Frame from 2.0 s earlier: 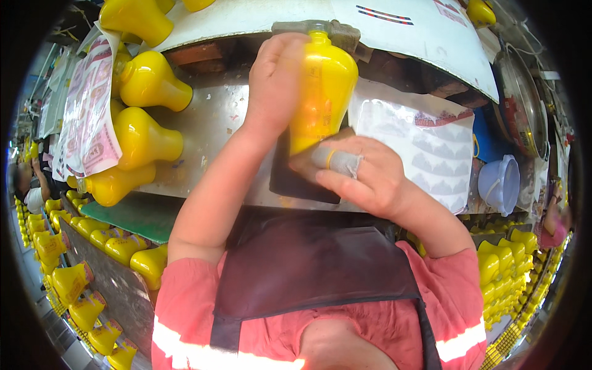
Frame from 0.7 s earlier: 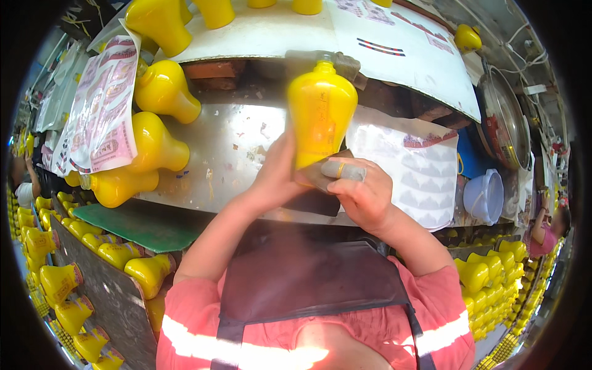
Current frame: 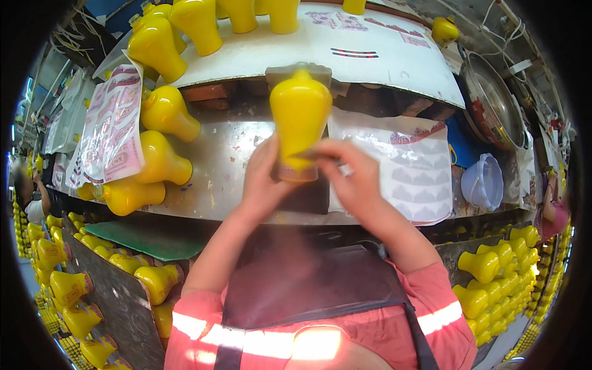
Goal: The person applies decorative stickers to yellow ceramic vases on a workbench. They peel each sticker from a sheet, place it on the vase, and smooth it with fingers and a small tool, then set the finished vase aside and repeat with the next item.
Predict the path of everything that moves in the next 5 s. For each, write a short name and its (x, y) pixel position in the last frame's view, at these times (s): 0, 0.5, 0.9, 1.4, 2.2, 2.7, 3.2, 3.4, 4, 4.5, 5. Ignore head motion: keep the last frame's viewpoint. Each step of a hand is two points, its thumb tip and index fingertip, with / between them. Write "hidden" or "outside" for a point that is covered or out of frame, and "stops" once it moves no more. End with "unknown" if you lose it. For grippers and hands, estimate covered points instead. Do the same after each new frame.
yellow ceramic vase: (300, 122) (305, 122) (303, 125) (296, 128) (293, 135) (300, 137) (299, 133) (297, 131) (299, 128) stops
small brown scraper: (306, 154) (344, 176) (382, 164) (469, 124) (481, 94) (377, 57) (421, 106) (426, 128) (418, 128) (426, 117) (407, 125)
purple lotus flower sticker: (348, 22) (348, 22) (348, 22) (348, 22) (348, 22) (345, 22) (395, 49) (410, 66) (407, 71) (401, 86) (304, 114)
left hand: (305, 176)/(287, 129) (303, 132)/(268, 93) (306, 133)/(280, 100) (295, 142)/(267, 109) (290, 159)/(266, 118) (294, 164)/(270, 120) (292, 161)/(270, 117) (291, 156)/(270, 114) (294, 148)/(268, 108) (302, 131)/(277, 98) (276, 108)/(276, 91)
right hand: (320, 156)/(316, 149) (319, 140)/(328, 111) (366, 122)/(358, 117) (473, 96)/(470, 86) (478, 70)/(482, 70) (368, 33)/(359, 31) (414, 72)/(405, 66) (424, 91)/(419, 86) (413, 99)/(412, 82) (407, 74)/(408, 77) (320, 144)/(307, 130)

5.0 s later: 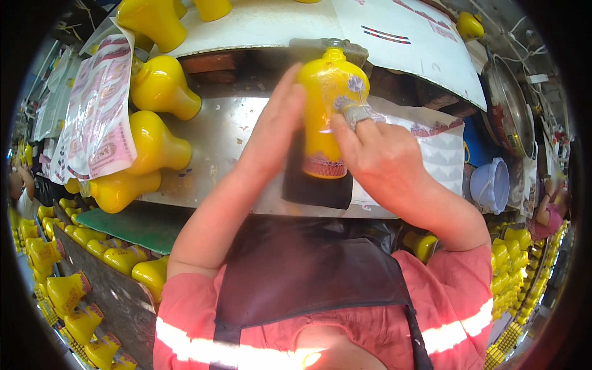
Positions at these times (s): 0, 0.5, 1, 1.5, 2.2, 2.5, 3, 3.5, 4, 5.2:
small brown scraper: (435, 121) (412, 131) (379, 145) (368, 176) (362, 182) (379, 180) (371, 182) (360, 183) (360, 182) (369, 172)
purple lotus flower sticker: (345, 102) (342, 113) (339, 111) (336, 112) (336, 114) (335, 113) (335, 113) (338, 115) stops
left hand: (302, 88)/(297, 66) (334, 99)/(296, 64) (338, 122)/(299, 75) (307, 125)/(291, 86) (315, 130)/(292, 84) (309, 129)/(287, 86) (304, 119)/(287, 83) (326, 128)/(327, 78) (328, 129)/(329, 79) (326, 112)/(289, 68)
right hand: (350, 134)/(339, 117) (338, 175)/(327, 151) (352, 83)/(342, 49) (351, 130)/(367, 82) (338, 134)/(365, 87) (349, 132)/(362, 90) (350, 132)/(358, 95) (340, 132)/(355, 92) (340, 132)/(355, 92) (354, 113)/(364, 81)

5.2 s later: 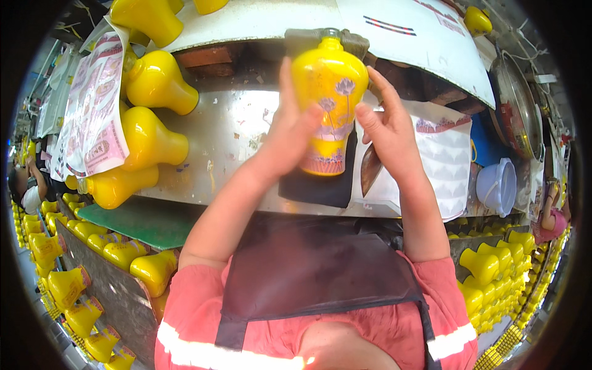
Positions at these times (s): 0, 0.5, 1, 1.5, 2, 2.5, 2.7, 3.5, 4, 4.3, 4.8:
small brown scraper: (370, 169) (369, 143) (367, 138) (370, 169) (367, 174) (371, 148) (373, 141) (370, 151) (368, 152) (381, 151) (359, 179)
left hand: (323, 105)/(286, 60) (341, 120)/(297, 58) (337, 113)/(297, 60) (315, 124)/(292, 79) (316, 124)/(291, 83) (333, 120)/(303, 57) (342, 116)/(303, 56) (321, 68)/(319, 52) (326, 92)/(305, 59) (318, 94)/(293, 51) (336, 129)/(337, 76)
right hand: (354, 106)/(366, 74) (335, 84)/(353, 58) (331, 79)/(354, 53) (343, 120)/(367, 72) (340, 133)/(368, 75) (353, 98)/(336, 69) (345, 94)/(327, 63) (343, 100)/(350, 54) (343, 92)/(351, 53) (361, 89)/(366, 56) (341, 123)/(363, 78)

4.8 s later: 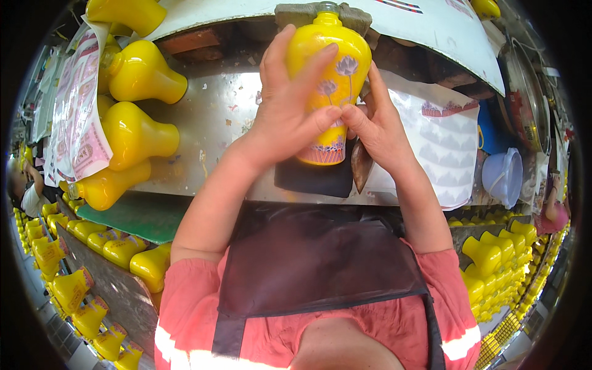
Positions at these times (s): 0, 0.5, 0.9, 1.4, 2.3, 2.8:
small brown scraper: (361, 166) (363, 165) (413, 99) (346, 77) (366, 160) (382, 87)
purple lotus flower sticker: (337, 91) (335, 90) (338, 91) (335, 92) (332, 87) (324, 88)
left hand: (335, 112)/(335, 54) (335, 113)/(332, 52) (335, 113)/(335, 54) (313, 92)/(279, 35) (327, 105)/(325, 52) (333, 110)/(302, 38)
right hand: (340, 106)/(364, 57) (339, 110)/(362, 61) (437, 47)/(402, 56) (370, 100)/(356, 88) (344, 114)/(361, 73) (391, 72)/(381, 61)

